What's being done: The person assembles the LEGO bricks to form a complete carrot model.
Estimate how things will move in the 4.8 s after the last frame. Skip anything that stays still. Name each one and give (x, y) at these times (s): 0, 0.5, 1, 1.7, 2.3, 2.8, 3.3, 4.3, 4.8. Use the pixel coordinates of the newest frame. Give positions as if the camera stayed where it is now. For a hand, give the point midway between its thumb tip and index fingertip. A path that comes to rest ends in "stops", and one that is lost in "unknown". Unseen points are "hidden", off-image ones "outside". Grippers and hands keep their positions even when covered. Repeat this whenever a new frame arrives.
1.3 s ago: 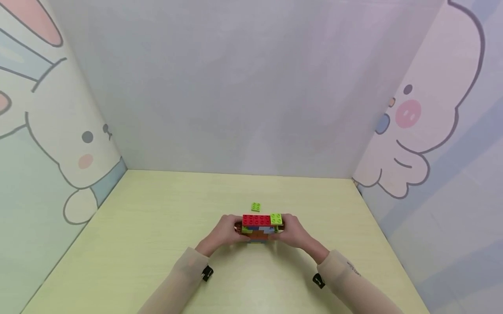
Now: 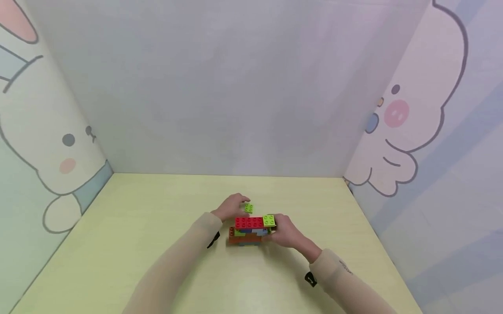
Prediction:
small lime green LEGO brick: (248, 208) (247, 209) (232, 206) (228, 211) (234, 221) (235, 220) (235, 220) (235, 221) (233, 216)
left hand: (250, 211) (250, 212) (234, 208) (231, 214) (238, 225) (240, 225) (240, 225) (238, 236) (235, 235)

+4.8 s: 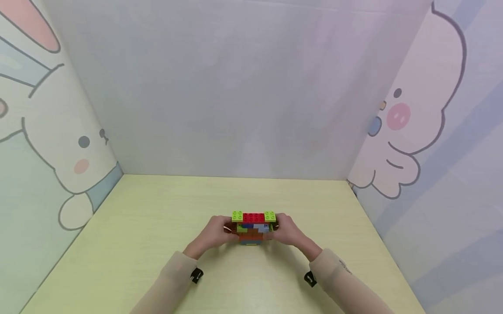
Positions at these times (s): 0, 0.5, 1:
small lime green LEGO brick: (237, 215) (235, 205) (236, 199)
multicolored LEGO carrot model: (251, 229) (249, 224) (249, 219)
left hand: (239, 234) (235, 228) (233, 222)
right hand: (262, 233) (260, 224) (259, 221)

